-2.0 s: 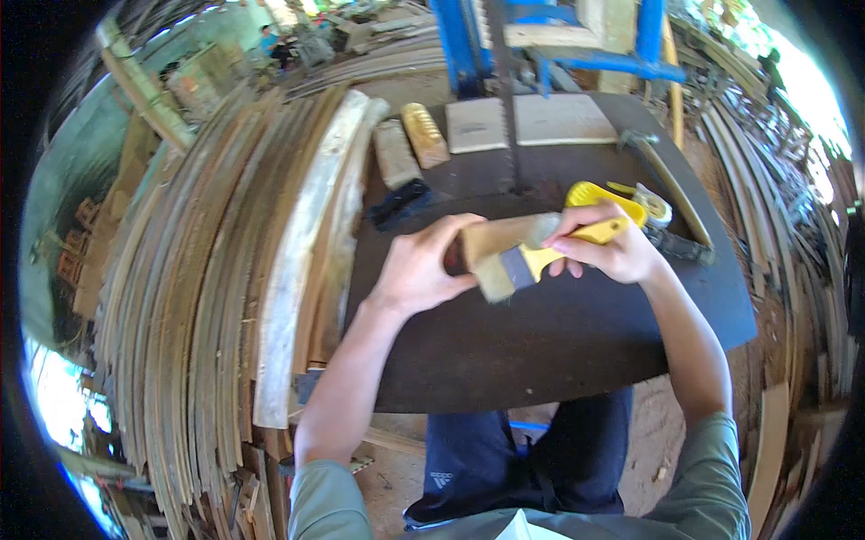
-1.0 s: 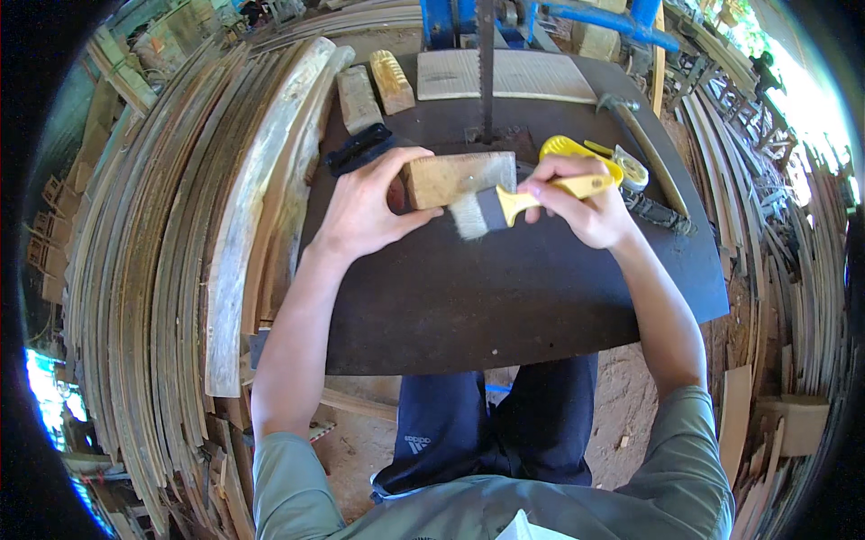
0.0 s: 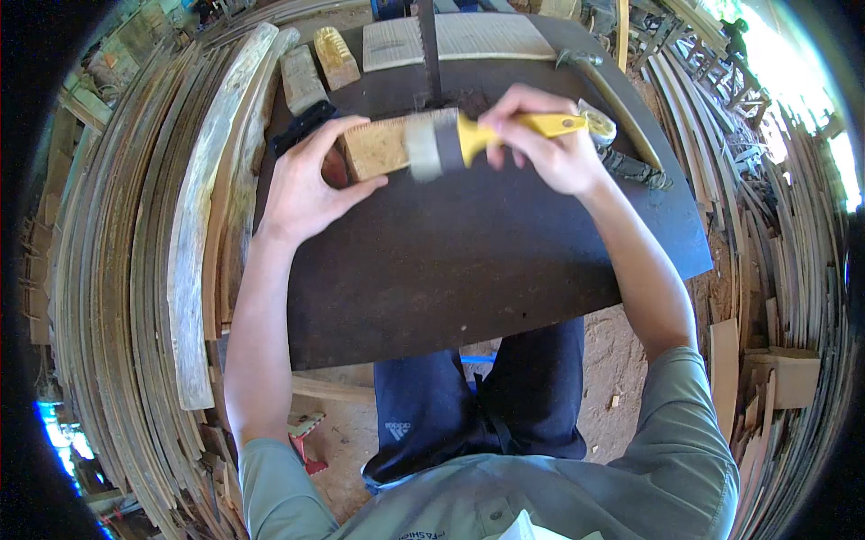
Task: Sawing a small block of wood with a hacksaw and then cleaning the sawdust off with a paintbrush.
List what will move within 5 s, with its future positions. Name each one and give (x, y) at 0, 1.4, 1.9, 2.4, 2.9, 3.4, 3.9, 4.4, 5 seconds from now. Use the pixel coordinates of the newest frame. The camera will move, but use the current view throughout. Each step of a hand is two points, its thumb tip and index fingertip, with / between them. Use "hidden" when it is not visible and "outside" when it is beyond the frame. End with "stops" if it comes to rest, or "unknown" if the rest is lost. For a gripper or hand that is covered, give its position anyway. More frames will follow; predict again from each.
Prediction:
small wooden block: (395, 144) (403, 149) (417, 143) (402, 146) (402, 145) (400, 144) (403, 142) (376, 153) (388, 137)
yellow-handled paintbrush: (482, 135) (511, 120) (524, 123) (503, 102) (495, 126) (504, 137) (471, 106) (463, 140) (480, 125)
left hand: (371, 188)/(363, 127) (385, 193)/(367, 132) (389, 184)/(371, 125) (374, 188)/(363, 127) (370, 183)/(362, 121) (372, 185)/(363, 121) (374, 185)/(369, 122) (373, 182)/(369, 116) (367, 177)/(355, 114)
right hand: (493, 118)/(487, 122) (514, 107)/(519, 123) (516, 102)/(521, 120) (509, 103)/(517, 111) (503, 112)/(508, 116) (498, 122)/(505, 130) (480, 130)/(475, 135) (489, 131)/(471, 128) (488, 124)/(477, 123)

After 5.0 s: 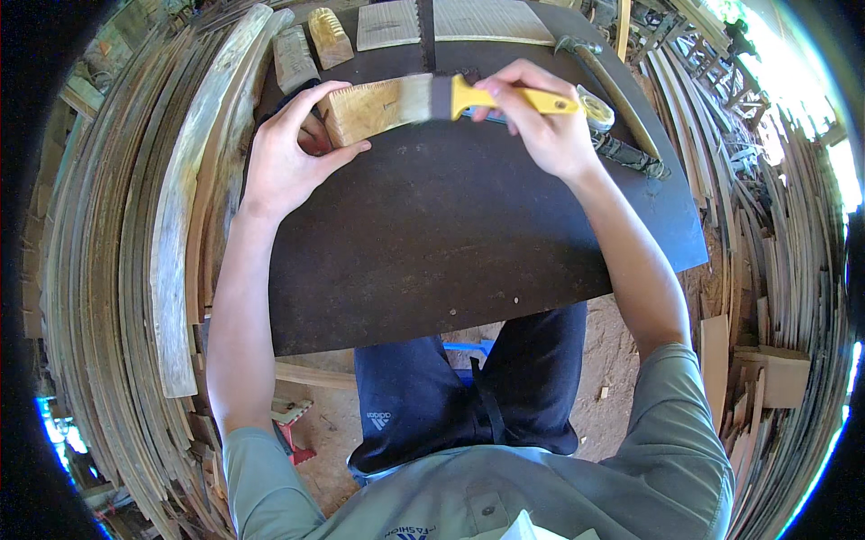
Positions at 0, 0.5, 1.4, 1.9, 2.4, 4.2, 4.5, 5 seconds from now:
yellow-handled paintbrush: (477, 97) (451, 132) (471, 103) (450, 118) (495, 91) (461, 106) (468, 110) (492, 90)
right hand: (486, 96)/(474, 95) (477, 108)/(455, 99) (482, 98)/(476, 95) (479, 104)/(467, 105) (492, 89)/(483, 92) (476, 103)/(466, 98) (475, 104)/(470, 105) (496, 81)/(490, 85)

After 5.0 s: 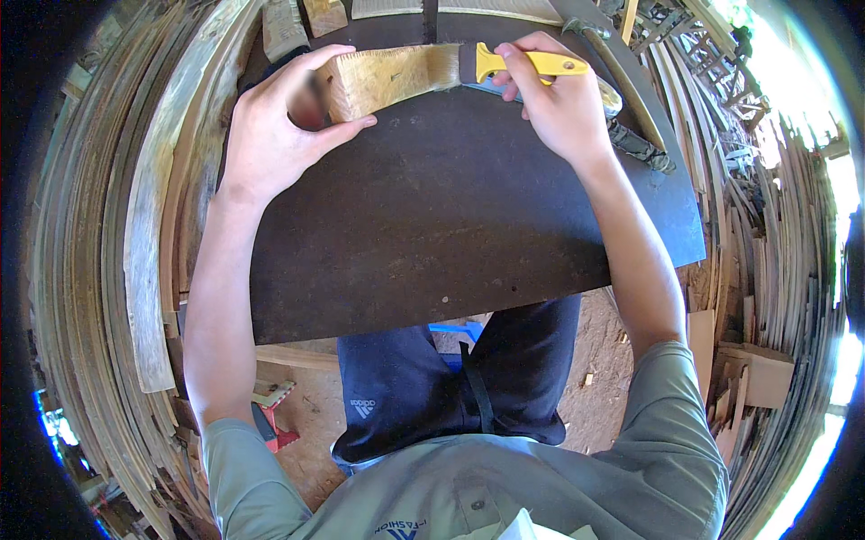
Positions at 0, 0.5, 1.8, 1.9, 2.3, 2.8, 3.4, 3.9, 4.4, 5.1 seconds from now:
small wooden block: (389, 78) (376, 85) (382, 75) (371, 75) (366, 89) (359, 93) (391, 87) (399, 83) (336, 127) (321, 132)
yellow-handled paintbrush: (497, 62) (474, 69) (503, 52) (488, 75) (472, 63) (482, 71) (512, 68) (529, 58) (478, 87) (445, 136)
left hand: (350, 125)/(347, 51) (357, 126)/(356, 49) (357, 123)/(340, 47) (360, 118)/(334, 47) (349, 113)/(339, 54) (353, 114)/(348, 70) (360, 116)/(355, 66) (351, 105)/(351, 62) (302, 49)/(326, 34) (305, 49)/(326, 54)
right hand: (503, 52)/(495, 57) (501, 55)/(480, 59) (517, 52)/(496, 51) (504, 61)/(482, 60) (494, 68)/(468, 64) (514, 59)/(480, 62) (521, 58)/(508, 64) (532, 47)/(520, 57) (513, 80)/(474, 72) (471, 114)/(442, 116)

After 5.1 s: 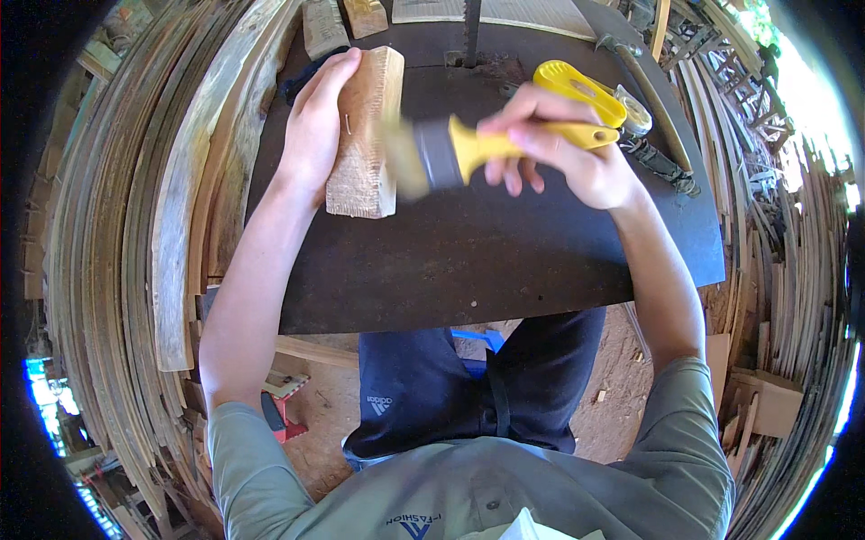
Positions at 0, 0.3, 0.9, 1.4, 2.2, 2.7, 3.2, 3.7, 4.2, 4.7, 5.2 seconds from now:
small wooden block: (364, 132) (372, 135) (361, 129) (367, 133) (361, 133) (371, 136) (377, 137) (381, 131) (383, 140) (392, 142) (388, 131)
yellow-handled paintbrush: (488, 146) (506, 81) (472, 170) (473, 197) (469, 157) (499, 95) (507, 79) (464, 184) (487, 106) (522, 83) (488, 149)
left hand: (352, 50)/(371, 55) (362, 51)/(374, 56) (351, 50)/(364, 54) (361, 54)/(372, 63) (353, 51)/(368, 55) (363, 53)/(372, 56) (365, 55)/(379, 53) (364, 61)/(378, 51) (359, 53)/(392, 50) (347, 60)/(377, 54) (355, 55)/(376, 53)
right hand: (514, 127)/(486, 126) (535, 86)/(500, 81) (500, 153)/(468, 152) (496, 168)/(468, 171) (494, 147)/(468, 145) (522, 103)/(492, 98) (532, 93)/(500, 82) (491, 159)/(463, 147) (513, 118)/(483, 95) (549, 90)/(519, 67) (521, 122)/(487, 115)

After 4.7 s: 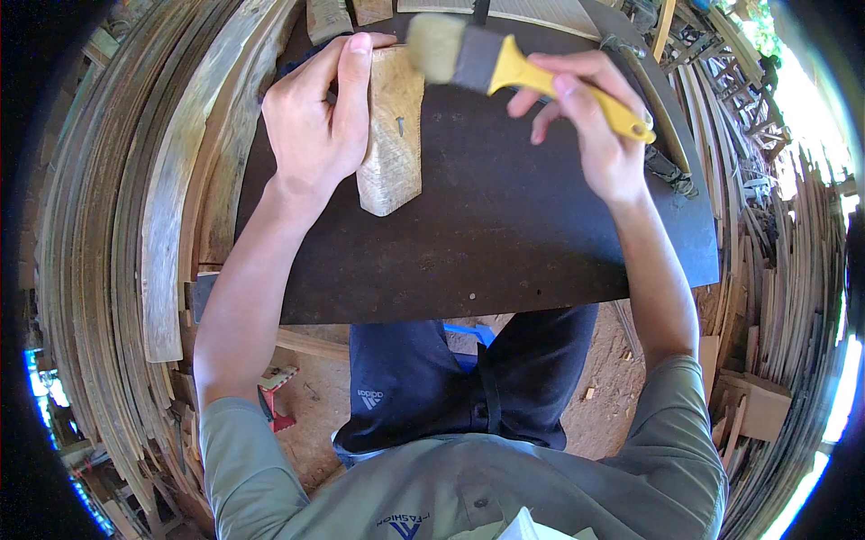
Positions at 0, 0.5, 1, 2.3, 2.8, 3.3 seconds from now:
small wooden block: (393, 130) (390, 118) (388, 123) (381, 123) (378, 123) (373, 118)
yellow-handled paintbrush: (530, 76) (493, 140) (505, 83) (494, 162) (496, 187) (490, 145)
left hand: (352, 43)/(382, 40) (361, 39)/(382, 39) (355, 36)/(374, 39) (356, 39)/(360, 45) (347, 41)/(342, 60) (348, 41)/(340, 63)
right hand: (556, 84)/(527, 60) (528, 115)/(493, 106) (526, 102)/(497, 83) (500, 153)/(490, 162) (513, 157)/(496, 160) (517, 125)/(497, 124)

